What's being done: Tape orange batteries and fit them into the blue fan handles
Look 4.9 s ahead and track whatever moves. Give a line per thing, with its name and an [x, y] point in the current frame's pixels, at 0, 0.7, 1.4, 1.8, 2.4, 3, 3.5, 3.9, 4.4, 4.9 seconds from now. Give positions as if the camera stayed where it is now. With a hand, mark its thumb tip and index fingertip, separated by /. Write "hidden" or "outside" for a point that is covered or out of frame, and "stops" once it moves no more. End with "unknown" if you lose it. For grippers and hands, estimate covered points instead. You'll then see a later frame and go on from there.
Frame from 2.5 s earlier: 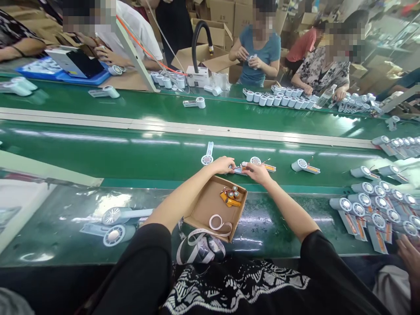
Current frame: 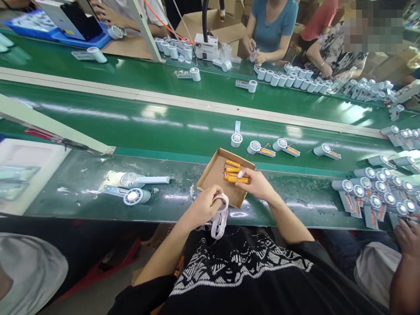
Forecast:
light blue handheld fan: [237, 136] [237, 136] [237, 136] [237, 136] [237, 136] [237, 136] [237, 136] [237, 136] [237, 136] [266, 144]
orange battery: [239, 180] [238, 182] [235, 190] [238, 176] [238, 173] [250, 183] [253, 183] [250, 184] [290, 162] [298, 160]
white tape roll with trailing backing strip: [220, 201] [222, 199] [230, 200] [225, 192] [203, 199] [188, 198] [188, 198] [188, 198] hidden hidden
left hand: [219, 198]/[220, 198] [219, 196]/[218, 204] [228, 194]/[223, 200] [228, 189]/[223, 194] [207, 197]/[207, 197] [228, 181]/[228, 177] [236, 180]/[238, 182] [236, 178]/[237, 180] [273, 152]/[264, 146] [252, 152]/[251, 147]
right hand: [235, 184]/[236, 179] [236, 185]/[235, 177] [238, 200]/[227, 182] [232, 182]/[241, 167] [239, 174]/[238, 160] [258, 183]/[242, 175] [258, 183]/[244, 175] [253, 186]/[243, 177] [283, 169]/[287, 158] [287, 165]/[296, 157]

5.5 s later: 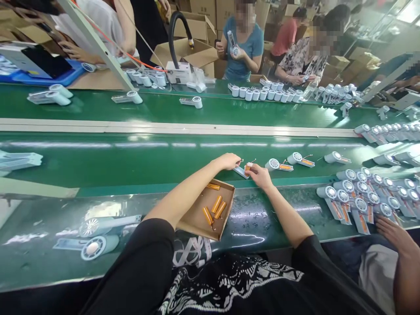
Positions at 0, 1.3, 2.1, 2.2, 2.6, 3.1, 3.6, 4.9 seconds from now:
light blue handheld fan: [239, 169] [219, 184] stops
orange battery: [249, 169] [223, 193] stops
light blue handheld fan: hidden [81, 191] [81, 191] [81, 191] [81, 191] [81, 191] [81, 191] [206, 161]
orange battery: hidden hidden [217, 207] [217, 207] [201, 207] [200, 215] [252, 159] [222, 155]
white tape roll with trailing backing strip: hidden [161, 234] [183, 231] [186, 230] [190, 230] [195, 229] [186, 236] [160, 234]
left hand: [237, 166]/[237, 167] [158, 242]/[163, 237] [171, 245]/[183, 239] [175, 243]/[186, 238] [181, 244]/[190, 239] [186, 239]/[193, 236] [183, 244]/[185, 245] [203, 163]/[204, 164]
right hand: [246, 172]/[244, 167] [198, 222]/[194, 209] [217, 203]/[214, 205] [216, 203]/[214, 205] [200, 218]/[196, 203] [192, 230]/[191, 219] [240, 168]/[248, 155] [219, 158]/[221, 148]

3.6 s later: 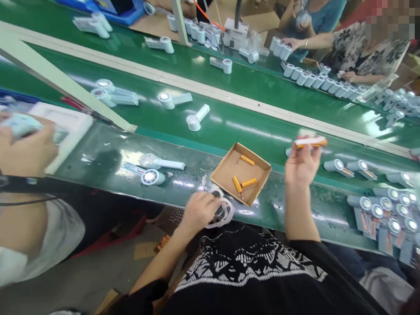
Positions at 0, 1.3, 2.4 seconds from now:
light blue handheld fan: [197, 118] [247, 135] [253, 134]
orange battery: [311, 143] [265, 133] [260, 139]
white tape roll with trailing backing strip: [216, 196] [192, 188] hidden
left hand: [219, 200]/[219, 202] [239, 138]/[239, 139] [218, 166]/[217, 158]
right hand: [295, 148]/[304, 138] [263, 135]/[265, 126] [261, 149]/[258, 141]

